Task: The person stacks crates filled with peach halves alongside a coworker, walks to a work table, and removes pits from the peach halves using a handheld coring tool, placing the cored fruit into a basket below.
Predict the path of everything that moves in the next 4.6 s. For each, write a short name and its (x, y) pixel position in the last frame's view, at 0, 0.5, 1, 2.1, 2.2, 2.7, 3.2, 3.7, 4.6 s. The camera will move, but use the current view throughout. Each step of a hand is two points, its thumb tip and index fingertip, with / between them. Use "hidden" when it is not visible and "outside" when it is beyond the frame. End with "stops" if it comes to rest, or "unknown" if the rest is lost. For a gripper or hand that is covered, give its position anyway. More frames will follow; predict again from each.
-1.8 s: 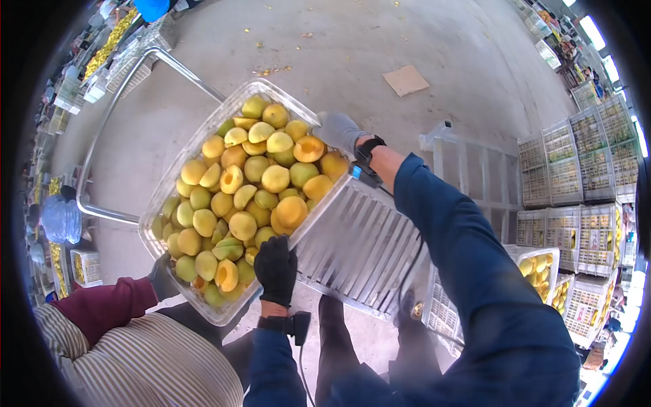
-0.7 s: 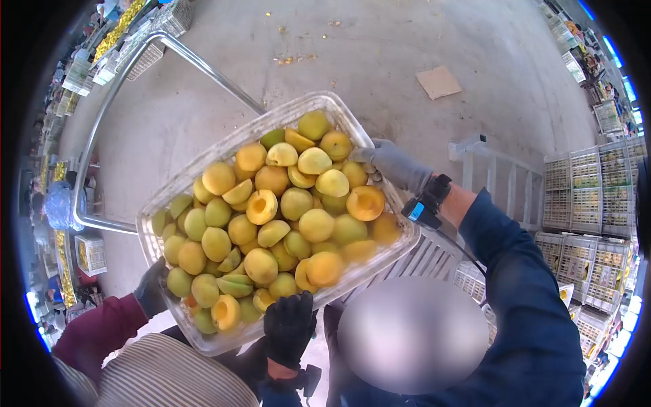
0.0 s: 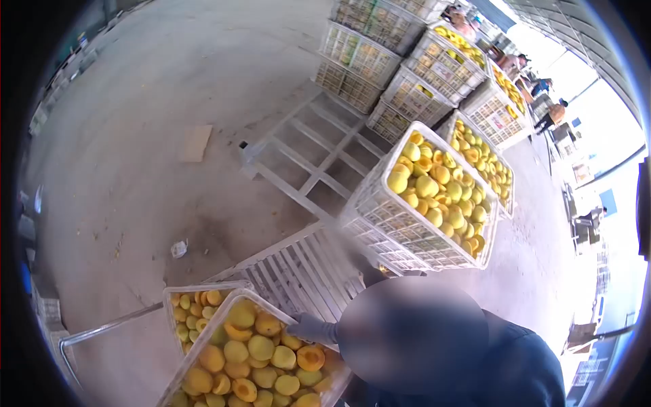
white crate of peach halves: (259, 364) (341, 354) (421, 354) (521, 305) (527, 298) (516, 222) (504, 180) (498, 165) (504, 145)
left hand: (264, 360)/(254, 361) (349, 361)/(338, 363) (468, 372)/(461, 374) (556, 349)/(559, 344) (564, 341)/(565, 337) (555, 274)/(555, 264) (577, 179)/(575, 174) (509, 127)/(505, 122) (565, 117)/(563, 113)
right hand: (287, 330)/(287, 328) (406, 310)/(403, 310) (517, 302)/(512, 307) (574, 264)/(569, 268) (578, 260)/(574, 263) (572, 207)/(568, 209) (553, 165)/(552, 168) (552, 167)/(551, 169) (552, 169)/(552, 175)

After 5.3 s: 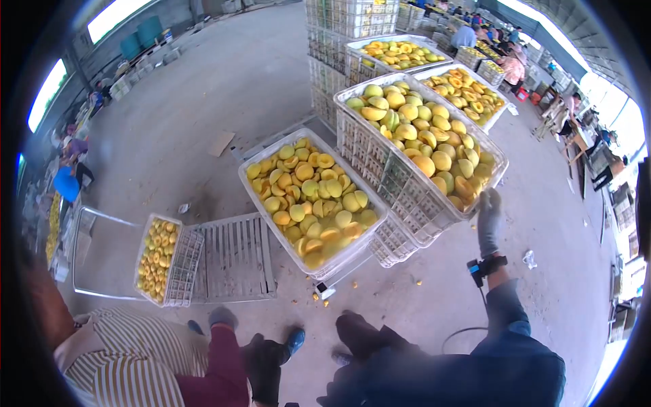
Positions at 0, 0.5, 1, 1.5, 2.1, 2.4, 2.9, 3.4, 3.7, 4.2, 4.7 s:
white crate of peach halves: (419, 142) (412, 181) stops
white crate of peach halves: (165, 260) (165, 260) (165, 260) (163, 262) (177, 266) (179, 268) (182, 271) (175, 274) (167, 279) (140, 266) (108, 210)
left hand: (267, 353)/(252, 340) (191, 316)/(186, 312) (190, 336)/(189, 335) (170, 304)/(172, 304) (151, 301)/(152, 297) (136, 309)/(134, 305) (139, 318)/(141, 314) (162, 303)/(166, 306) (154, 302)/(159, 306) (103, 238)/(109, 245) (83, 136)/(93, 148)
right hand: (484, 193)/(487, 191) (474, 181)/(482, 169) (177, 217)/(178, 215) (156, 220)/(158, 217) (160, 300)/(158, 296) (162, 302)/(163, 301) (174, 299)/(176, 299) (187, 294)/(188, 295) (181, 295)/(183, 295) (140, 320)/(141, 316) unknown

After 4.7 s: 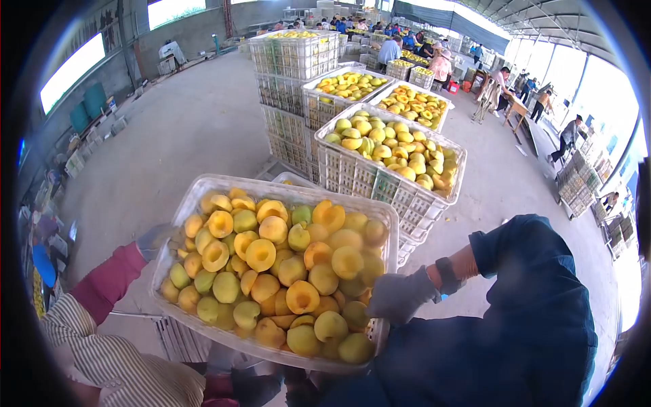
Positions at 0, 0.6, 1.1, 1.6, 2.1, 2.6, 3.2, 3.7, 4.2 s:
white crate of peach halves: (277, 270) (292, 242) (292, 243) (310, 213) (312, 207) (315, 203) (309, 206) (312, 198) (305, 195)
left hand: (199, 242)/(209, 244) (203, 195)/(209, 207) (238, 239)/(229, 238) (197, 202)/(190, 207) (269, 264)/(257, 260) (245, 243)/(236, 245) (358, 227)/(349, 216) outside outside
right hand: (392, 317)/(383, 311) (401, 267)/(399, 260) (402, 271)/(397, 264) (387, 269)/(380, 258) (376, 262)/(370, 250) (372, 259)/(365, 245) (367, 255)/(361, 243) (426, 238)/(425, 229) (447, 341)/(447, 338)

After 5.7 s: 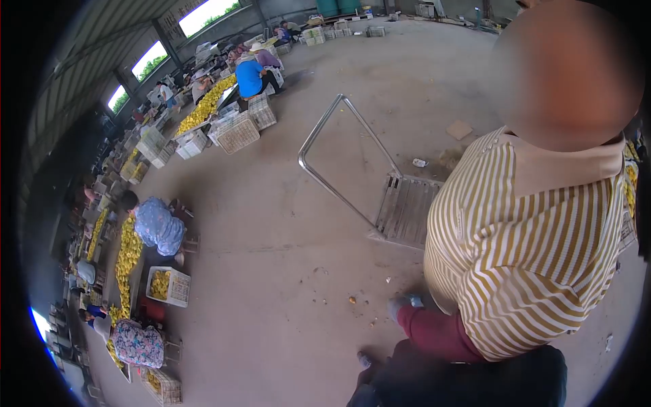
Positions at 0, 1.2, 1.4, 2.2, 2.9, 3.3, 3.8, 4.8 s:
metal platform cart: (409, 212) (409, 212) (409, 212) (398, 178) (380, 205) (349, 246) (291, 289) (291, 289)
left hand: outside/(283, 406) (236, 161)/(240, 158) (266, 130)/(271, 123) (307, 147)/(319, 149) (311, 160)/(323, 160) (308, 155)/(319, 155) (305, 166)/(316, 167) (361, 264)/(366, 267)
right hand: (421, 330)/(421, 329) (287, 231)/(292, 231) (263, 157)/(267, 152) (297, 174)/(303, 179) (261, 248)/(264, 253) (209, 288)/(202, 296) (230, 232)/(232, 233) (233, 263)/(235, 265)

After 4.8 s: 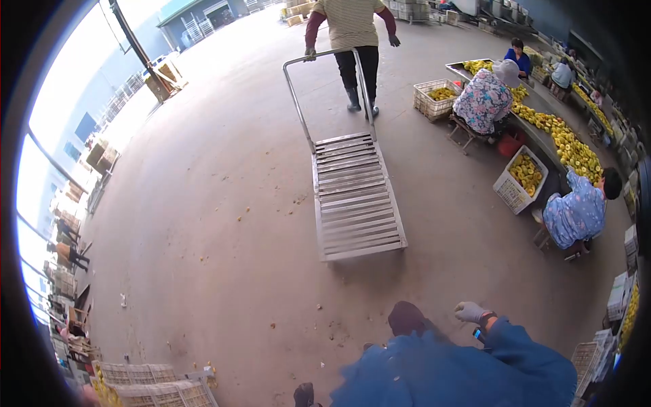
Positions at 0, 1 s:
left hand: (309, 386)/(307, 383) (290, 211)/(287, 214)
right hand: (455, 314)/(455, 311) (416, 167)/(416, 169)

